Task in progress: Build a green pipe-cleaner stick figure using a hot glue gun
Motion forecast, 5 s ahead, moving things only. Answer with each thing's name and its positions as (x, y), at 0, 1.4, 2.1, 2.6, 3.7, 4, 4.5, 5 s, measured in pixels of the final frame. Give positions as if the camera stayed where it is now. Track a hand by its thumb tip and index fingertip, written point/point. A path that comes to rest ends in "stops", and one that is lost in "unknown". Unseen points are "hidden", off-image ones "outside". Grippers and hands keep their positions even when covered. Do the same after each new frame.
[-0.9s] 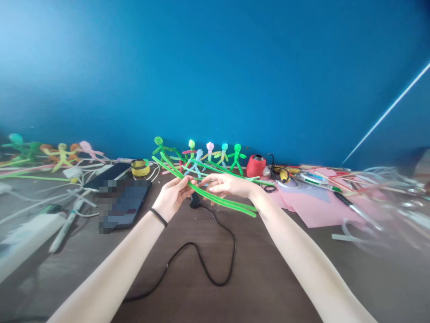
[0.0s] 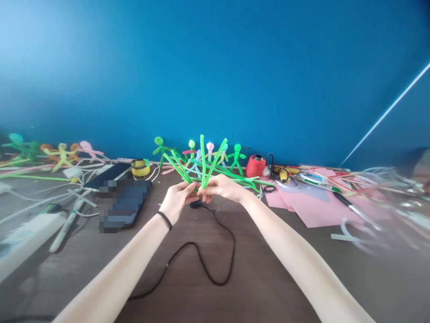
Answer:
bunch of green pipe cleaners: (200, 182) (201, 179) (202, 180) (204, 179) (210, 182) (213, 183) (204, 182) (205, 183)
left hand: (198, 184)/(199, 186) (205, 191)/(205, 197) (209, 193)/(206, 200) (209, 195)/(205, 204) (212, 196)/(211, 201) (212, 198)/(211, 205) (205, 190)/(204, 199) (206, 193)/(205, 200)
right hand: (200, 193)/(198, 196) (201, 202)/(203, 207) (204, 205)/(202, 208) (206, 207)/(203, 210) (209, 212)/(204, 213) (210, 213)/(205, 213) (206, 206)/(202, 201) (206, 172)/(211, 183)

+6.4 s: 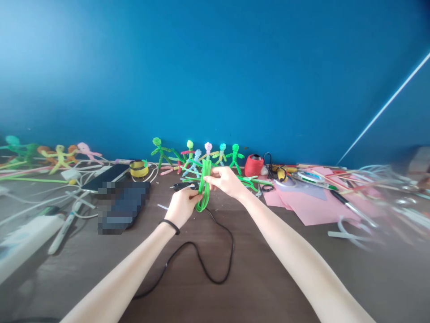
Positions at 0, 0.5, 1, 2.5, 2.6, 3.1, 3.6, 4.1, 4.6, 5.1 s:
left hand: (202, 195)/(202, 204) (201, 196)/(202, 203) (200, 197)/(202, 205) (206, 188)/(212, 191) (206, 188)/(212, 191) (207, 190)/(208, 196) (205, 186)/(207, 198) (207, 189)/(208, 196) (203, 190)/(204, 198) (201, 192)/(204, 200)
right hand: (202, 178)/(209, 185) (203, 178)/(207, 183) (203, 181)/(203, 184) (203, 185)/(196, 184) (203, 186)/(195, 185) (207, 182)/(196, 179) (204, 174)/(197, 177) (204, 172)/(200, 180) (205, 174)/(209, 188) (201, 178)/(200, 185)

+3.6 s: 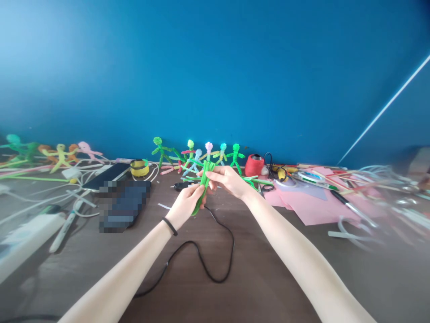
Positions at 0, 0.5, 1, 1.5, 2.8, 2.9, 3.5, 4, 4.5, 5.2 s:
bunch of green pipe cleaners: (204, 188) (203, 189) (204, 189) (204, 189) (203, 186) (202, 186) (203, 186) (201, 189) (200, 190) (206, 197)
left hand: (207, 185)/(208, 198) (209, 188)/(209, 195) (204, 189)/(205, 198) (203, 191)/(205, 199) (200, 188)/(200, 197) (200, 188)/(200, 197) (200, 189)/(203, 196) (203, 185)/(206, 183) (204, 183)/(209, 189) (214, 188)/(213, 197)
right hand: (206, 174)/(198, 176) (205, 172)/(202, 179) (206, 174)/(210, 187) (203, 177)/(201, 184) (202, 173)/(203, 182) (202, 172)/(198, 180) (202, 174)/(196, 181) (200, 176)/(196, 185) (198, 176)/(189, 179) (208, 181)/(204, 189)

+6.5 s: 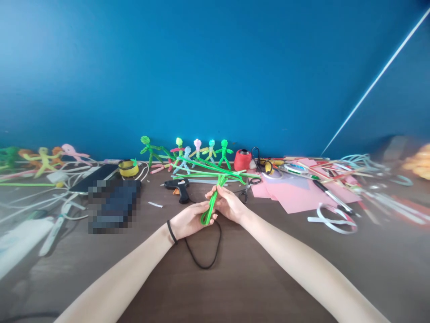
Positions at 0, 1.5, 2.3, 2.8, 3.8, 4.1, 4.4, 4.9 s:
bunch of green pipe cleaners: (213, 201) (223, 194) (220, 194) stops
left hand: (211, 205)/(217, 204) (217, 215)/(220, 207) (212, 204)/(215, 206) (217, 214)/(224, 211) (220, 213)/(224, 217) stops
right hand: (218, 186)/(215, 190) (224, 181)/(223, 186) (223, 181)/(221, 186) (222, 182)/(221, 188) stops

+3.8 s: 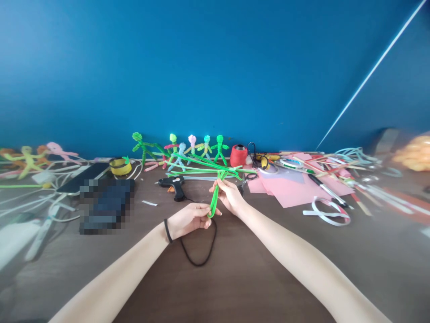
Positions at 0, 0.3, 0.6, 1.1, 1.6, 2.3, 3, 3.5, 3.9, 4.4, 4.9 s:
left hand: (214, 211)/(218, 215) (214, 212)/(219, 218) (216, 214)/(221, 218) (216, 214)/(218, 217) (213, 212)/(215, 216) (215, 212)/(212, 221) (211, 219)/(210, 229) (208, 214)/(203, 220) (209, 216)/(205, 226) (209, 215)/(207, 225) (211, 215)/(209, 228)

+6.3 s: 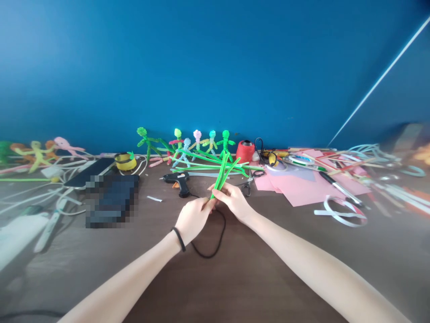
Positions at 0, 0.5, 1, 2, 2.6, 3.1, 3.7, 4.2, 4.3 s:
bunch of green pipe cleaners: (221, 179) (216, 181) (211, 183) (213, 184) (214, 183) (221, 178) (217, 178) (208, 182) (208, 182)
left hand: (213, 200)/(214, 212) (209, 200)/(212, 213) (206, 198)/(205, 200) (213, 202)/(212, 202) (212, 196)/(207, 198) (205, 192)/(200, 189) (175, 174)/(168, 170) (179, 171)/(173, 168) (184, 172)/(180, 167)
right hand: (213, 191)/(210, 190) (212, 192)/(205, 189) (211, 191)/(208, 192) (211, 196)/(210, 198) (214, 190)/(215, 193) (219, 184)/(222, 191) (222, 185)/(224, 190) (219, 192)/(225, 199) (216, 193)/(223, 199)

